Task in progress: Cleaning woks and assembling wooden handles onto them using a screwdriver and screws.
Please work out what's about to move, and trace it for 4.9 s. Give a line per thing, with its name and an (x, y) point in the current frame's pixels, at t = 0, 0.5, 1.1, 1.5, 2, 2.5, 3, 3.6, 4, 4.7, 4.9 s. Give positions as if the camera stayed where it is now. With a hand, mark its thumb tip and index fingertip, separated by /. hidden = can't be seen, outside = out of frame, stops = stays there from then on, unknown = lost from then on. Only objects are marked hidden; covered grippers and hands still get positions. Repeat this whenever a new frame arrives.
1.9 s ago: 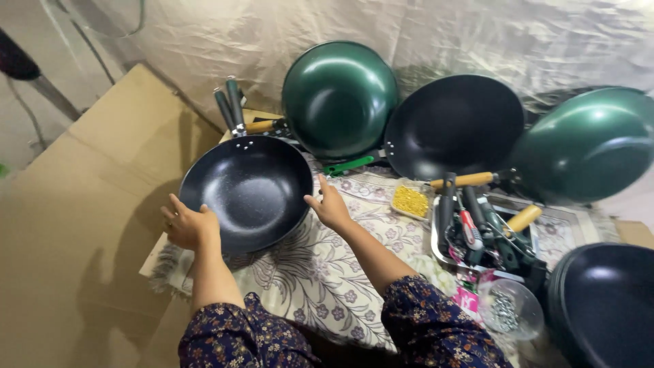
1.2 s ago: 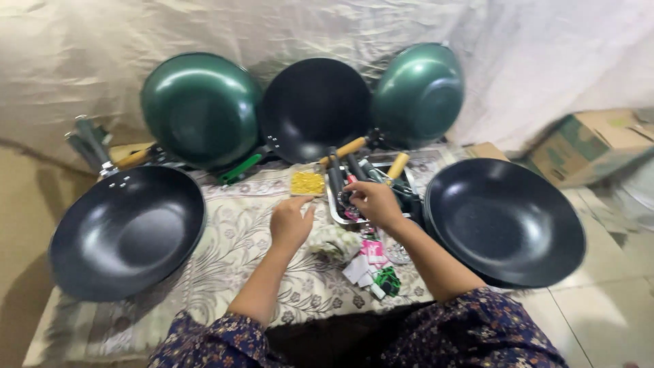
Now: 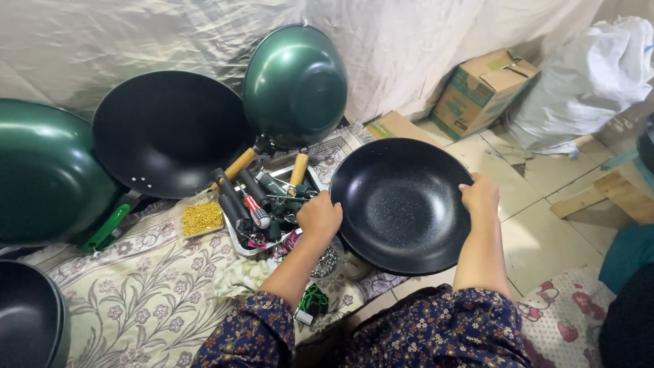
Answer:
black wok with green outside, no handle: (403, 205) (401, 199) (402, 174) (337, 157) (195, 253) (194, 307) (190, 307) (173, 315) (174, 315) (165, 320) (164, 320)
left hand: (337, 204)/(326, 203) (334, 197)/(326, 205) (322, 180)/(318, 191) (237, 181)/(237, 192) (70, 271)/(67, 291) (99, 295)/(90, 304) (96, 291)/(96, 298) (107, 265)/(107, 271) (134, 244)/(132, 249) (178, 226)/(176, 225) (185, 226)/(183, 223)
right hand: (461, 187)/(469, 179) (463, 181)/(467, 168) (471, 156)/(483, 140) (419, 144)/(430, 125) (276, 210)/(280, 197) (263, 282)/(270, 273) (253, 282)/(259, 270) (249, 271)/(255, 269) (245, 274)/(252, 275) (245, 296)/(253, 297) (247, 288)/(255, 286)

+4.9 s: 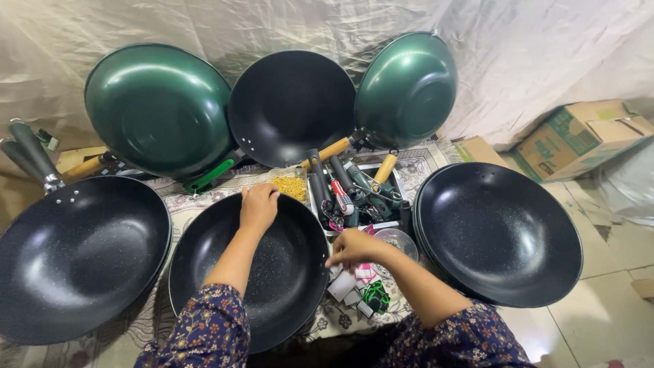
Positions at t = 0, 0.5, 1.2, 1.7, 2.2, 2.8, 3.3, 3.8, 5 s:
shiny metal handle bracket: hidden hidden hidden (324, 220) (298, 252) (300, 241) (307, 239) (318, 241) (328, 232)
left hand: (278, 194)/(277, 190) (324, 219)/(329, 198) (323, 225)/(331, 200) (329, 243)/(318, 207) (301, 256)/(298, 247) (304, 254)/(298, 237) (304, 255)/(301, 235) (314, 256)/(310, 238) (339, 289)/(316, 254)
right hand: (329, 266)/(335, 267) (337, 229)/(338, 214) (338, 227)/(342, 218) (326, 227)/(331, 223) (304, 244)/(304, 251) (310, 248)/(308, 238) (315, 245)/(314, 236) (321, 246)/(317, 242) (333, 231)/(333, 232)

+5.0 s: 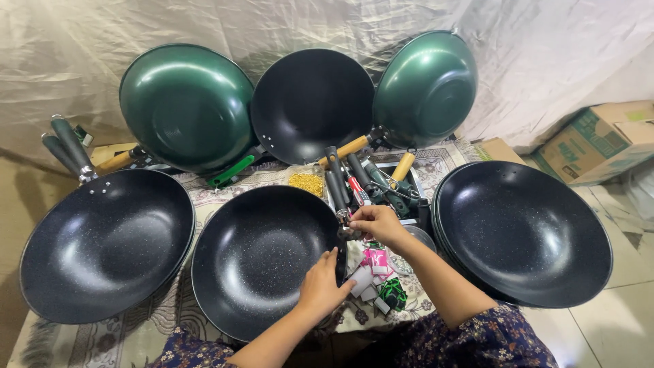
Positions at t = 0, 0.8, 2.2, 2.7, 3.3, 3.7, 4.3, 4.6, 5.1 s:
black wok with green outside, no handle: (269, 263) (253, 255) (273, 267) (274, 269) (273, 271) (273, 271) stops
shiny metal handle bracket: (345, 225) (346, 201) (300, 231) (297, 235) (296, 236) (295, 238) (292, 240) (282, 240) (282, 246)
left hand: (356, 281)/(334, 247) (302, 273)/(311, 253) (272, 244)/(279, 212) (273, 245)/(278, 217) (275, 247)/(279, 220) (275, 250)/(279, 223) (283, 265)/(279, 229) (271, 265)/(268, 230) (269, 269)/(268, 235)
right hand: (350, 225)/(351, 225) (350, 198)/(351, 202) (304, 228)/(306, 221) (303, 232)/(305, 226) (302, 234)/(304, 227) (300, 234)/(302, 225) (296, 238)/(301, 231) (298, 259)/(293, 219) (292, 264)/(289, 225)

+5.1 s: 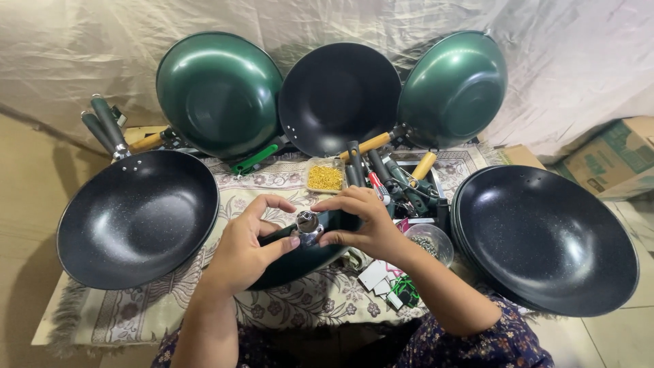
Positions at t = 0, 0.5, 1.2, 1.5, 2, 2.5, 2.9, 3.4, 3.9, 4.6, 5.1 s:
black wok with green outside, no handle: (292, 254) (293, 255) (293, 255) (293, 254) (292, 252) (291, 252) (291, 252) (291, 247) (291, 245) (304, 238) (311, 233)
shiny metal handle bracket: (308, 227) (309, 228) (310, 228) (311, 228) (313, 229) (314, 232) (313, 232) (315, 235) (321, 231) (324, 227) (322, 223)
left hand: (295, 247)/(295, 215) (296, 248)/(297, 217) (297, 248)/(298, 217) (301, 250)/(302, 217) (300, 260)/(304, 217) (300, 260)/(303, 215) (301, 259)/(304, 217) (307, 244)/(312, 238) (312, 238)/(311, 234) (314, 235)/(312, 232) (316, 232)/(311, 228)
right hand: (315, 246)/(315, 208) (317, 244)/(318, 210) (318, 246)/(319, 211) (317, 246)/(321, 216) (318, 241)/(324, 218) (319, 243)/(323, 217) (318, 242)/(322, 218) (318, 247)/(324, 222) (323, 242)/(328, 217) (359, 206)/(362, 195) (407, 213)/(411, 224)

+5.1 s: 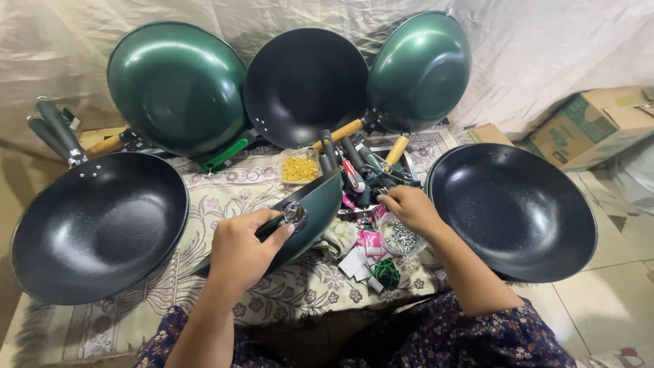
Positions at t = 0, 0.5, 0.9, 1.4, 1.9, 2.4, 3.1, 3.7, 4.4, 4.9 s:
black wok with green outside, no handle: (283, 226) (286, 223) (284, 223) (284, 222) (282, 223) (278, 226) (263, 226) stops
shiny metal handle bracket: (293, 215) (295, 213) (295, 213) (295, 213) (294, 214) (293, 216) (282, 216) (272, 213) stops
left hand: (288, 224)/(283, 221) (289, 221)/(281, 217) (289, 220)/(281, 217) (288, 222)/(280, 218) (287, 223)/(281, 219) (284, 225)/(281, 221) (275, 227)/(275, 224) (268, 224)/(265, 216) stops
right hand: (382, 197)/(386, 209) (400, 229)/(395, 231) (396, 227)/(393, 229) (396, 227)/(398, 229) (400, 227)/(401, 226) (372, 201)/(375, 195) (280, 210)/(277, 212) (273, 214)/(274, 216) (279, 210)/(280, 215) (280, 207)/(277, 214)

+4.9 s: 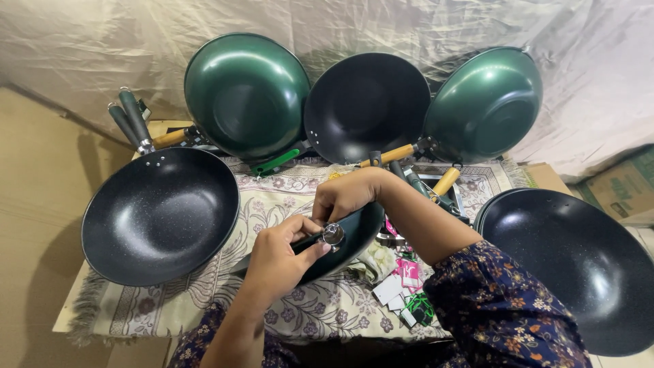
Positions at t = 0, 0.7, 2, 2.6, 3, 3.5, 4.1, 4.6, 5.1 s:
black wok with green outside, no handle: (317, 245) (318, 245) (334, 239) (333, 237) (333, 238) (333, 237) (331, 238) stops
shiny metal handle bracket: (332, 235) (334, 235) (345, 239) stops
left hand: (328, 248)/(319, 237) (331, 250)/(323, 240) (339, 251)/(332, 242) stops
right hand: (335, 228)/(331, 234) (344, 242)/(339, 240) (432, 253)/(429, 253) (439, 264)/(439, 263) (440, 265)/(442, 266) (434, 260)/(437, 261) (435, 264)/(445, 259) (368, 257)/(369, 248) (351, 254)/(348, 250)

